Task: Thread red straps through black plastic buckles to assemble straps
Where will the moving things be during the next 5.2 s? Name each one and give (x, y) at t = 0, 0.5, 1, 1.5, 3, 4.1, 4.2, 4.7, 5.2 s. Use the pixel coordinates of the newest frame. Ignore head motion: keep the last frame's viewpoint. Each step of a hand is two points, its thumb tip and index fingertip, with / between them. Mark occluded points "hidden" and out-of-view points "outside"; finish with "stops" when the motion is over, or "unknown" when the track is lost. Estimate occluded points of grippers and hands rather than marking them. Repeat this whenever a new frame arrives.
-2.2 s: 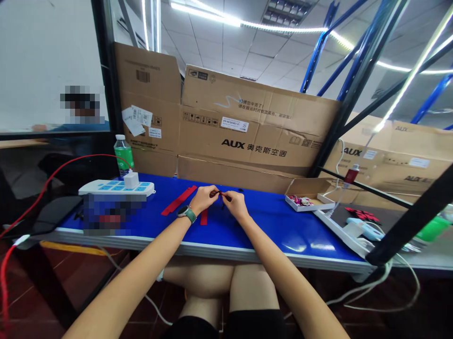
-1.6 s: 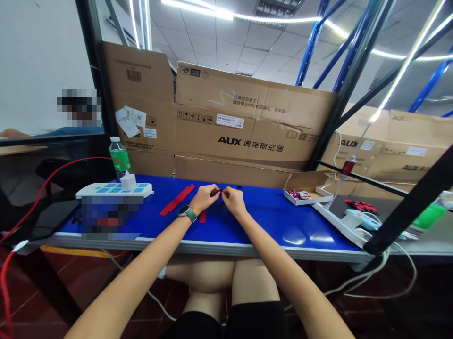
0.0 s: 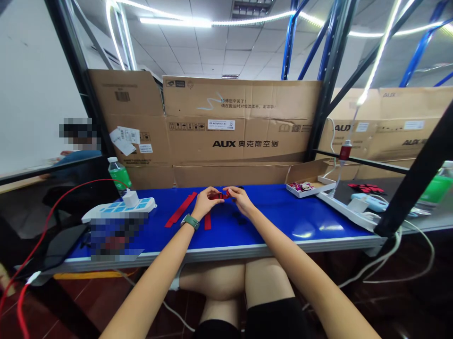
red strap with black buckles: (219, 195) (216, 193) (215, 193) (216, 195) (225, 198) stops
red strap: (208, 221) (208, 221) (208, 221) (208, 221) (208, 221) (224, 225) (226, 223) (211, 224) (193, 230)
left hand: (225, 201)/(218, 194) (221, 195)/(218, 194) (220, 193)/(220, 192) (222, 196)/(221, 194) (224, 200)/(223, 195) (214, 209)/(211, 210) (215, 209)/(211, 209) (209, 207)/(208, 204) (201, 205)/(198, 200)
right hand: (227, 190)/(226, 192) (222, 194)/(221, 191) (223, 193)/(222, 193) (222, 195)/(223, 195) (227, 191)/(228, 190) (248, 197)/(245, 196) (244, 199)/(243, 197) (239, 203)/(240, 200) (241, 196)/(239, 193)

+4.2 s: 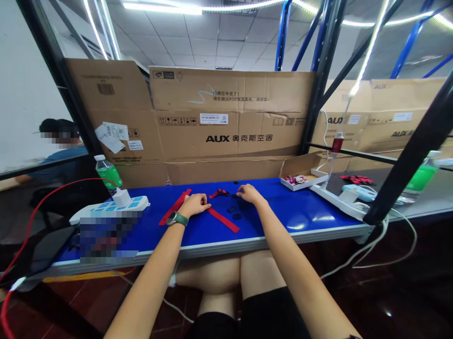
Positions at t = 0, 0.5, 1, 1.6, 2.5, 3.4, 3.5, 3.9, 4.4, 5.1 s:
red strap: (221, 218) (206, 220) (188, 227) (190, 191) (214, 218) (218, 191) (220, 180) (218, 186) (226, 213) (225, 215)
black plastic buckle: hidden (235, 197) (234, 189) (233, 183) (213, 190) (200, 187) (199, 188) (206, 188) (209, 188) (214, 191)
left hand: (210, 205)/(206, 205) (204, 203)/(203, 200) (196, 201)/(193, 197) (192, 199)/(193, 195) (211, 191)/(213, 190) (199, 188)/(205, 184) (201, 189)/(205, 184) (204, 194)/(210, 186) (210, 189)/(209, 188) (215, 193)/(214, 193)
right hand: (239, 194)/(239, 192) (234, 198)/(236, 195) (236, 191)/(234, 188) (235, 186)/(235, 183) (216, 196)/(218, 195) (220, 192)/(218, 191) (224, 188)/(222, 185) (223, 187)/(223, 187) (220, 189)/(217, 192) (218, 191)/(218, 196)

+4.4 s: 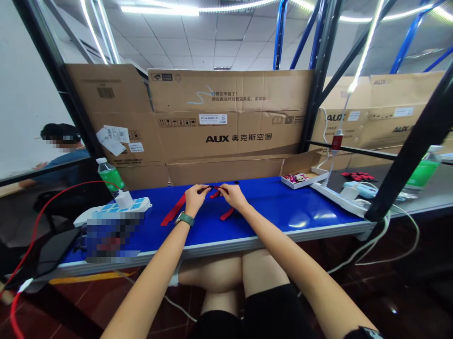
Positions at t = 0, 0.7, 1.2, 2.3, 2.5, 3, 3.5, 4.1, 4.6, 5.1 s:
red strap: (226, 213) (226, 214) (226, 212) (203, 212) (215, 211) (221, 208) (222, 192) (215, 201) stops
black plastic buckle: (210, 188) (215, 191) (216, 190) (216, 191) (217, 190) (212, 188) (212, 186) (205, 201) (194, 205) (182, 209)
left hand: (210, 189)/(210, 188) (215, 193)/(214, 193) (214, 193)/(216, 193) (214, 192)/(215, 192) (214, 192)/(217, 191) (207, 189)/(209, 188) (199, 186)/(202, 185) (191, 192)/(194, 192) (209, 202)/(212, 205) (221, 206)/(221, 204)
right hand: (220, 189)/(218, 192) (219, 191)/(219, 196) (218, 189)/(216, 191) (218, 194)/(213, 195) (218, 190)/(216, 191) (218, 192)/(219, 185) (220, 189)/(218, 186) (231, 192)/(228, 190) (241, 202)/(240, 199) (241, 201)/(240, 196)

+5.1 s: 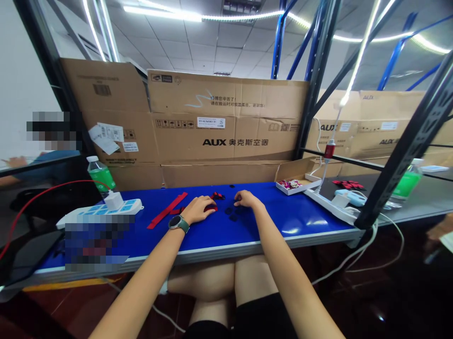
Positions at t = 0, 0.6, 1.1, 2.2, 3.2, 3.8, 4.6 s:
red strap: (210, 207) (209, 204) (210, 202) (212, 199) (214, 202) (213, 199) (211, 198)
black plastic buckle: (236, 203) (224, 191) (217, 198) (214, 197) (227, 195) hidden hidden
left hand: (215, 210)/(216, 208) (214, 205)/(214, 204) (214, 202)/(213, 200) (214, 202)/(214, 197) (210, 212)/(210, 201) (206, 199)/(209, 199) (209, 200)/(210, 201)
right hand: (236, 206)/(235, 201) (225, 190)/(227, 189) (216, 199)/(219, 197) (215, 201)/(215, 197) (231, 194)/(229, 189) (219, 194)/(212, 195) (214, 200)/(216, 203)

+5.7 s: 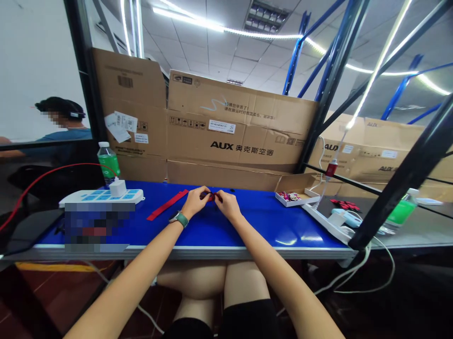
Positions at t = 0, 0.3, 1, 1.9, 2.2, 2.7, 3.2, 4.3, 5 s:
right hand: (216, 196)/(215, 198) (215, 196)/(214, 198) (218, 196)/(215, 198) (216, 196)/(214, 198) (217, 200)/(216, 202) (216, 197)/(216, 198) (218, 194)/(220, 195) (215, 193)/(215, 189) (216, 193)/(214, 187)

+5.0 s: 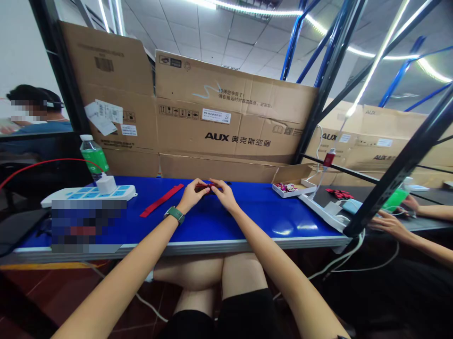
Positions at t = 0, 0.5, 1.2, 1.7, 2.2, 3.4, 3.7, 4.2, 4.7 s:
red strap: (208, 186) (209, 189) (209, 190) (211, 192) (210, 195) (232, 188) stops
red strap: (162, 200) (162, 200) (162, 200) (162, 200) (162, 200) (161, 202) (163, 202) (171, 199) (213, 206)
left hand: (210, 190)/(206, 188) (210, 190)/(207, 188) (208, 186)/(211, 186) (211, 192)/(211, 188) (207, 191)/(211, 192) (185, 196)/(185, 195) (186, 194)/(185, 194) (194, 188)/(195, 190) (215, 211)/(213, 206)
right hand: (213, 187)/(210, 181) (212, 188)/(211, 188) (213, 186)/(215, 186) (215, 186)/(216, 188) (214, 188)/(216, 188) (233, 186)/(236, 188) (232, 194)/(231, 192) (244, 189)/(240, 186) (227, 207)/(226, 202)

